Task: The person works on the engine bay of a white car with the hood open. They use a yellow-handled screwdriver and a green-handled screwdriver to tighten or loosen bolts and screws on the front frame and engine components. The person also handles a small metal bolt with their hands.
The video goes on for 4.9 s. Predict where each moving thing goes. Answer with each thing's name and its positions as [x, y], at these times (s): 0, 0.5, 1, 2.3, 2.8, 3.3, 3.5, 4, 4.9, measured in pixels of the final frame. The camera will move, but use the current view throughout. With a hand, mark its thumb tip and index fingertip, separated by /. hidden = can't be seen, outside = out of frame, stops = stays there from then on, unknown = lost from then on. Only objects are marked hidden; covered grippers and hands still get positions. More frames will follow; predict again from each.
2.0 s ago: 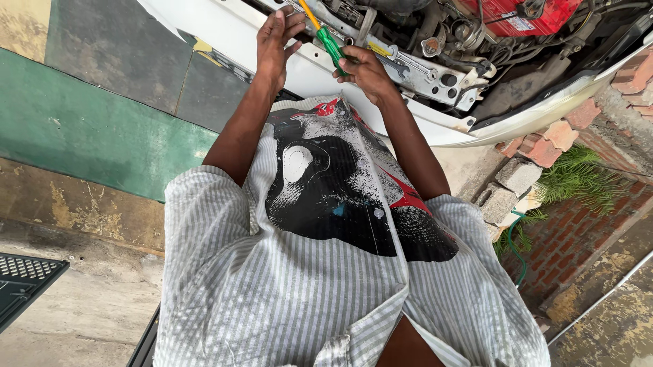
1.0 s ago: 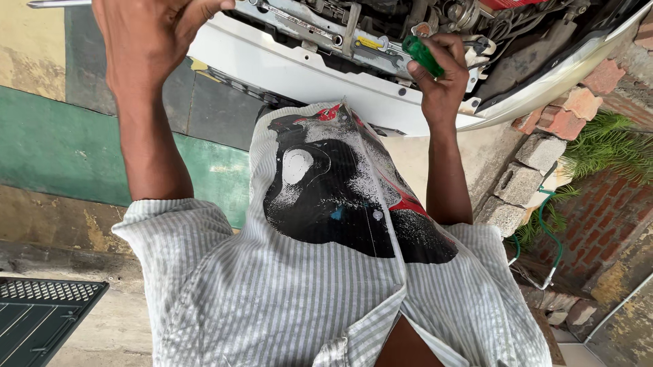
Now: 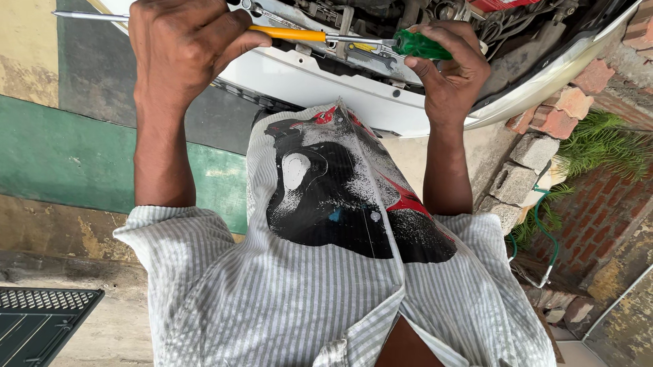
green screwdriver handle: [421, 45] [424, 45] [395, 63] [563, 91] outside outside outside outside outside
yellow-sleeved screwdriver shaft: [225, 29] [233, 29] [278, 45] [482, 33] outside outside outside outside outside
left hand: [261, 45]/[237, 26] [265, 47]/[243, 29] [300, 57]/[282, 43] [396, 74]/[404, 51] [438, 87]/[436, 71] outside outside outside outside
right hand: [404, 60]/[424, 30] [403, 58]/[423, 31] [382, 71]/[395, 46] [557, 88]/[574, 87] outside outside outside outside outside

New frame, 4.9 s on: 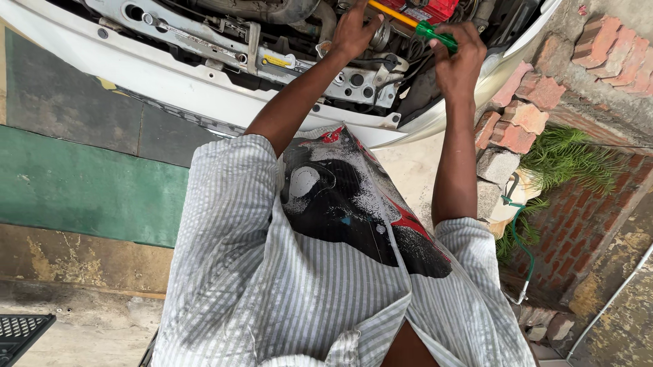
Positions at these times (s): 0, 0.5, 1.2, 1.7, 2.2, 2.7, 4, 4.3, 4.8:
green screwdriver handle: [436, 37] [423, 34] [401, 46] [412, 44] [423, 42] [414, 34] [363, 136] [363, 152] [312, 151]
yellow-sleeved screwdriver shaft: [386, 9] [384, 16] [375, 28] [362, 25] [367, 21] [370, 18] [338, 65] [328, 108] [251, 114]
left hand: [379, 17]/outside [361, 9]/[366, 3] [354, 13]/[364, 8] [365, 16]/[365, 16] [371, 11]/[372, 10] [370, 7]/[372, 6] [342, 75]/[346, 67] [335, 121]/[338, 112] [252, 115]/[210, 91]
right hand: [434, 42]/[439, 29] [429, 34]/[433, 32] [406, 52]/[409, 33] [420, 59]/[415, 36] [427, 59]/[418, 40] [437, 48]/[423, 21] [358, 143]/[359, 131] [360, 161]/[356, 154] [308, 158]/[305, 148]

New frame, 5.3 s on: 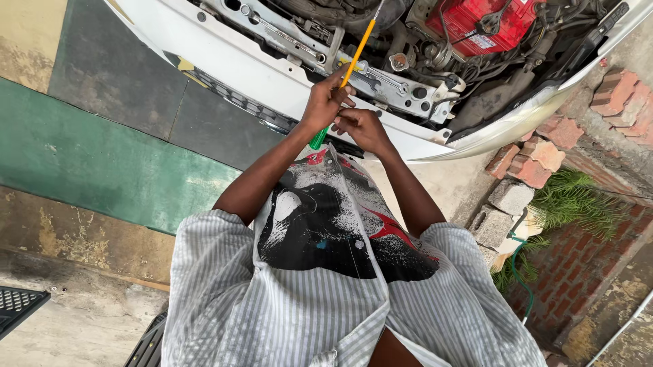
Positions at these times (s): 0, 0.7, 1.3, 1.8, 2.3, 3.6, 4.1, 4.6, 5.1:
green screwdriver handle: [320, 136] [290, 25] outside outside outside outside outside outside outside
yellow-sleeved screwdriver shaft: [360, 47] [363, 63] outside outside outside outside outside outside outside
left hand: [346, 89]/[346, 63] [332, 58]/[341, 50] outside outside outside outside outside outside outside
right hand: [337, 119]/[335, 119] [356, 73]/[356, 58] [387, 20]/outside [385, 8]/outside [384, 11]/outside [381, 10]/outside [384, 10]/outside [388, 13]/outside [396, 11]/outside

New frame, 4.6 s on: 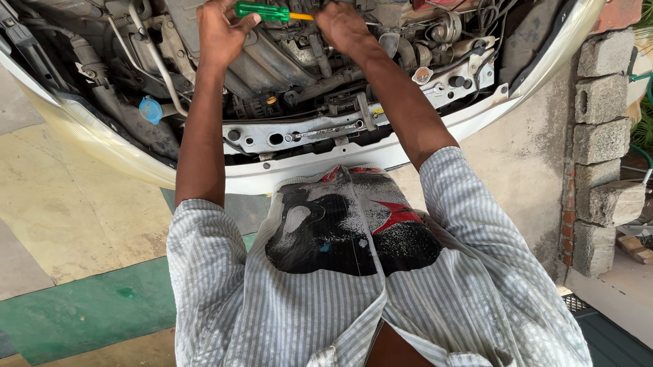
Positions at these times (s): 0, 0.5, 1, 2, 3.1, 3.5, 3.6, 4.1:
green screwdriver handle: [262, 11] outside outside [275, 5] [290, 20] [282, 3] [285, 12] [277, 16]
yellow-sleeved screwdriver shaft: [322, 18] [319, 10] [321, 9] [324, 12] [334, 23] [347, 14] [350, 20] [341, 18]
left hand: [256, 13]/outside [247, 7]/outside outside [275, 8]/outside [290, 32]/[281, 9] [284, 1]/outside [282, 8]/[269, 2] [276, 25]/[267, 15]
right hand: [336, 27]/[318, 15] [340, 23]/[318, 7] [339, 17]/[326, 7] [339, 24]/[324, 13] [333, 34]/[328, 17] [290, 20]/outside [289, 26]/[287, 4] [288, 32]/[292, 11]

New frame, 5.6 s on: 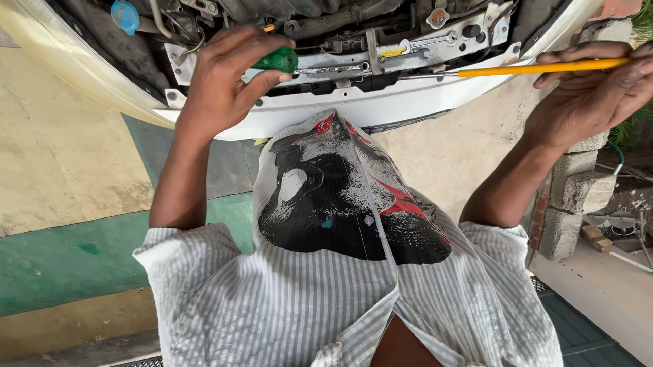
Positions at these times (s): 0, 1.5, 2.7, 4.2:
green screwdriver handle: [276, 61] [344, 68] [344, 36] outside
yellow-sleeved screwdriver shaft: [556, 67] [474, 83] outside outside
left hand: [284, 81]/[278, 49] [360, 85]/[365, 56] [353, 21]/[354, 7] outside
right hand: [613, 89]/[595, 75] [482, 110]/[482, 78] [341, 37]/[357, 3] outside

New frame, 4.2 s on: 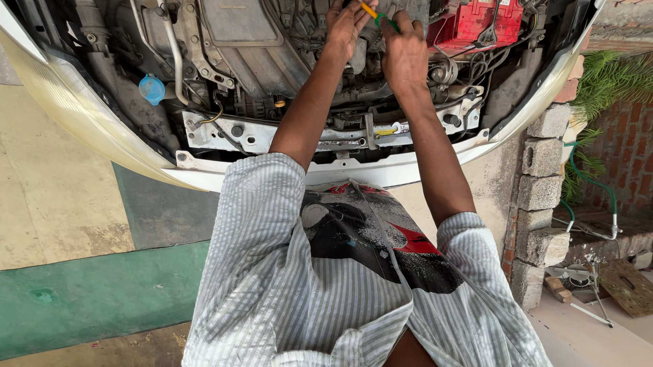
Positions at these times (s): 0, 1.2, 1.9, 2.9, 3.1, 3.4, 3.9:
green screwdriver handle: [389, 24] [364, 23] hidden [363, 16] hidden hidden hidden
yellow-sleeved screwdriver shaft: [365, 7] [355, 13] hidden outside outside stops
left hand: [358, 1]/outside [345, 1]/[350, 3] [343, 1]/[344, 5] outside outside [349, 3]/outside [348, 1]/outside
right hand: [397, 49]/[383, 19] [369, 29]/[375, 27] [364, 31]/[363, 26] [375, 41]/[372, 20] [374, 42]/[370, 11] [368, 45]/[367, 16] [371, 45]/[369, 20]

